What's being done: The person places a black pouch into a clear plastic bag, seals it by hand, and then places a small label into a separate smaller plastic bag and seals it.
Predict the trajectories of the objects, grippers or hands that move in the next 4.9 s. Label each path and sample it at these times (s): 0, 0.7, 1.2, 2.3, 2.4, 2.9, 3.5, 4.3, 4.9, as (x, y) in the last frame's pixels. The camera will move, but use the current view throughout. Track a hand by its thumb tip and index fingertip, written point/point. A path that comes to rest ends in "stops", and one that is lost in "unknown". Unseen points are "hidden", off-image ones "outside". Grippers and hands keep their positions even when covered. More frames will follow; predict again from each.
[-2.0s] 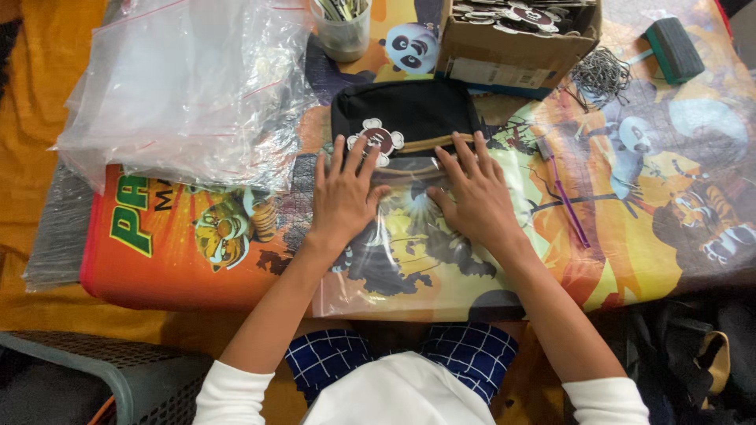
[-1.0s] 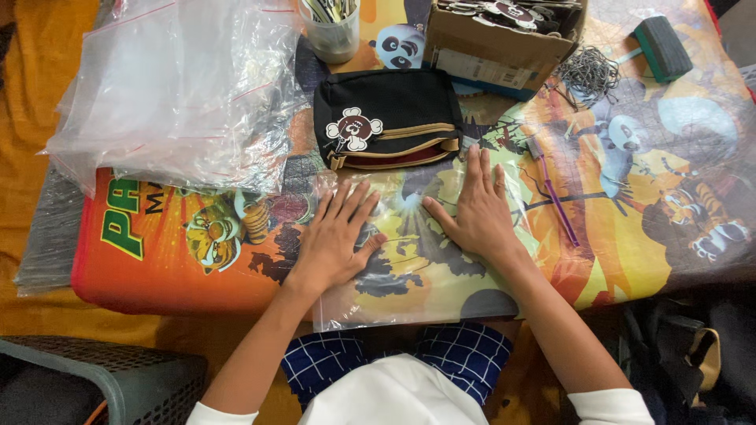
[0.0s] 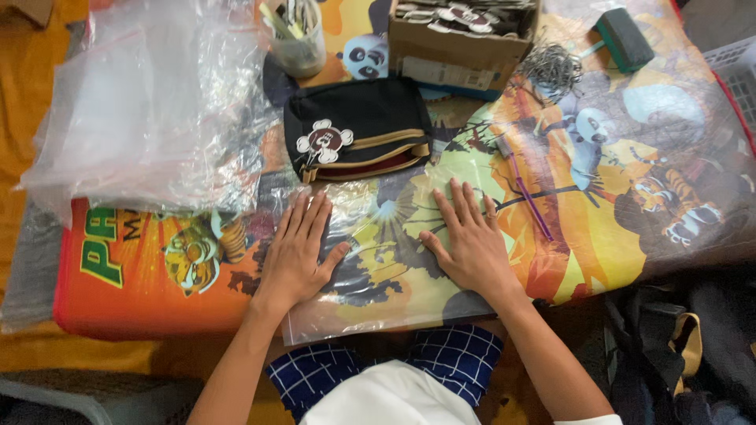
clear plastic zip bag: (384, 254) (404, 245) (481, 210) (481, 210) (481, 210) (438, 206) (409, 234) (393, 217) (430, 243)
teal block brush: (624, 40) (624, 40) (649, 46) (653, 96) (642, 111) (439, 212) (496, 204) (391, 224) (398, 249)
left hand: (350, 246)/(330, 201) (370, 233)/(355, 211) (644, 97)/(646, 87) (648, 103)/(662, 60) (612, 128)/(632, 67) (386, 231)/(372, 191) (370, 225)/(343, 216) (364, 308)/(361, 291) (379, 269)/(376, 236)
right hand: (417, 234)/(435, 191) (498, 185)/(495, 160) (658, 56)/(713, 30) (680, 70)/(666, 67) (681, 78)/(667, 62) (428, 208)/(458, 175) (475, 214)/(506, 186) (365, 244)/(392, 203) (382, 256)/(386, 226)

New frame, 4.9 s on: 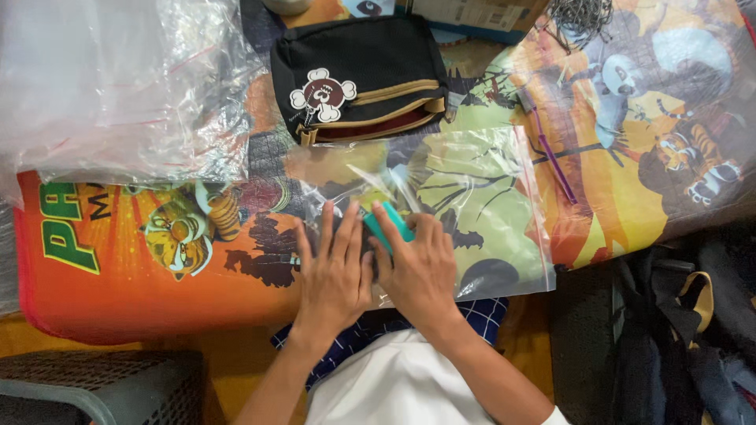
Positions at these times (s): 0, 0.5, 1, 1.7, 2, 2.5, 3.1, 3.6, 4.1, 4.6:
clear plastic zip bag: (423, 218) (414, 221) (398, 225) (402, 221) (400, 221) (399, 223) (394, 222) (399, 221) stops
teal block brush: (387, 224) (525, 222) (503, 211) (368, 167) (504, 133) (351, 230) (445, 197) (486, 207) (339, 185) (502, 149)
left hand: (370, 254)/(364, 216) (379, 256)/(344, 203) (346, 280)/(294, 221) (327, 230)/(309, 184) (324, 232)/(308, 185) (320, 232)/(306, 185) (323, 233)/(302, 185) (312, 229)/(301, 186) (318, 233)/(287, 182) (321, 233)/(291, 186)
right hand: (373, 239)/(376, 206) (520, 217)/(546, 186) (487, 213)/(501, 183) (351, 183)/(345, 152) (490, 142)/(500, 110) (336, 249)/(328, 218) (425, 221)/(432, 189) (472, 216)/(478, 187) (323, 200)/(329, 167) (486, 153)/(509, 125)

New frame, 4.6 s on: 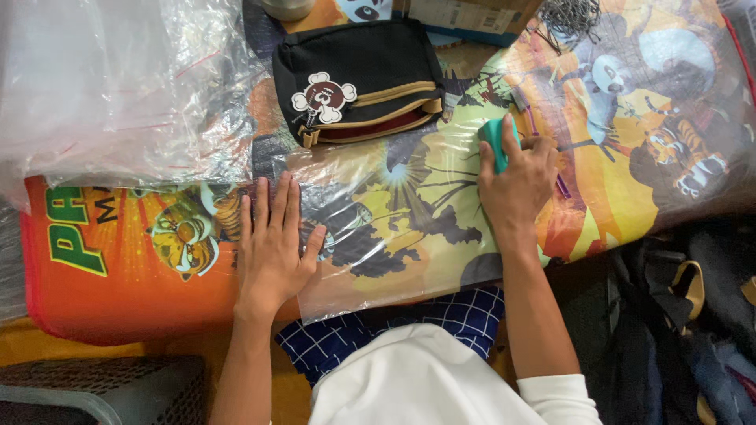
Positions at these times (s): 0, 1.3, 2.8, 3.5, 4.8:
clear plastic zip bag: (402, 218) (405, 218) (378, 199) (414, 209) (405, 214)
teal block brush: (499, 142) (483, 128) (441, 245) (399, 219) (516, 135)
left hand: (326, 228)/(295, 183) (303, 188)/(293, 170) (345, 264)/(314, 221) (372, 236)/(354, 184) (379, 278)/(315, 183)
right hand: (483, 146)/(505, 119) (463, 149)/(493, 103) (413, 255)/(458, 230) (380, 232)/(385, 195) (501, 146)/(522, 112)

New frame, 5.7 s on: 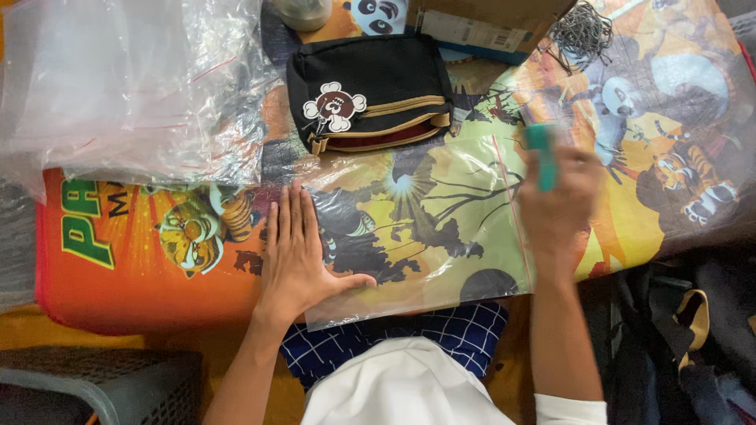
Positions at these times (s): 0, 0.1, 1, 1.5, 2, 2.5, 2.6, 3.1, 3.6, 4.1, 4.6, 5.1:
clear plastic zip bag: (408, 230) (404, 232) (366, 248) (384, 237) (363, 169) (369, 162) (373, 158) (384, 151) (380, 146) (367, 149) (369, 150) (366, 160)
black pouch with tan zippers and skull tag: (370, 93) (370, 93) (360, 90) (490, 91) (482, 198) (519, 217) (533, 233) (529, 262) (528, 263) (495, 273) (488, 283) (502, 266)
teal block brush: (540, 153) (605, 144) (616, 160) stops
left hand: (376, 289)/(306, 191) (374, 284)/(303, 188) (358, 248)/(316, 192) (370, 222)/(336, 161) (363, 156)/(350, 102) (419, 219)/(401, 209) (424, 255)/(425, 232) (440, 241)/(425, 246) (404, 254)/(409, 256) (408, 236)/(404, 224) (409, 252)/(411, 240) (409, 271)/(413, 255)
right hand: (537, 155)/(555, 142) (599, 140)/(626, 116) (401, 113)/(427, 109) (564, 101)/(577, 89) (525, 213)/(552, 197) (522, 248)/(556, 231) (535, 261)/(577, 241) (540, 289)/(561, 269) (544, 285)/(561, 270) (517, 294)/(532, 272) (510, 298)/(522, 272) (524, 280)/(539, 257)

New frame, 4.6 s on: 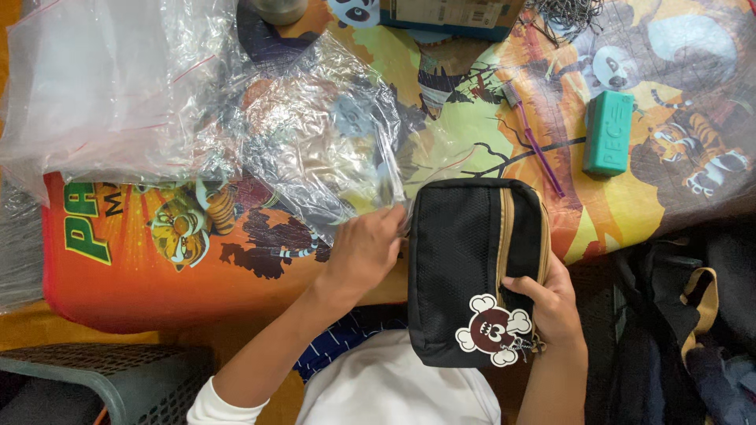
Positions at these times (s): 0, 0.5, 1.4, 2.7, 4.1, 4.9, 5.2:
clear plastic zip bag: (348, 139) (343, 149) (327, 129) (323, 134) (332, 133) (325, 134) (328, 125)
black pouch with tan zippers and skull tag: (478, 269) (492, 251) (455, 258) (447, 198) (442, 189) (428, 190) (428, 191)
left hand: (394, 240)/(395, 227) (392, 259)/(396, 242) (382, 211)/(370, 206) (356, 244)/(360, 242) (367, 248)/(377, 236) (332, 238)/(334, 220) (356, 198)/(360, 199)
right hand: (501, 283)/(513, 256) (515, 264)/(530, 240) (481, 271)/(490, 239) (465, 216)/(500, 169) (401, 241)/(390, 221) (380, 240)/(376, 229) (377, 245)/(369, 233)

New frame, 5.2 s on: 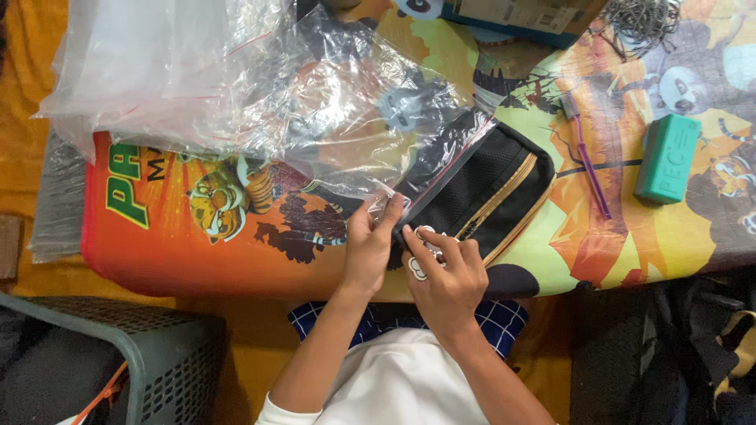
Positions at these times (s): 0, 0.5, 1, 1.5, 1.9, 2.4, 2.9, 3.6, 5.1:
clear plastic zip bag: (378, 116) (383, 119) (379, 121) (406, 119) (406, 118) (402, 116) (401, 119) (418, 119) (423, 99)
black pouch with tan zippers and skull tag: (472, 195) (474, 193) (465, 203) (485, 220) (494, 231) (490, 230) (490, 231) (498, 230) (456, 198)
left hand: (396, 193)/(399, 194) (405, 211)/(409, 233) (390, 204)/(397, 191) (410, 207)/(424, 200) (421, 219)/(419, 239) (386, 211)/(415, 212) (373, 210)/(405, 203) (393, 216)/(412, 233) (390, 176)/(392, 171)
right hand: (412, 243)/(407, 230) (409, 246)/(404, 236) (503, 245)/(570, 221) (472, 274)/(489, 252) (482, 269)/(497, 249) (478, 269)/(497, 248) (479, 273)/(507, 253) (481, 261)/(506, 248) (540, 154)/(540, 143)

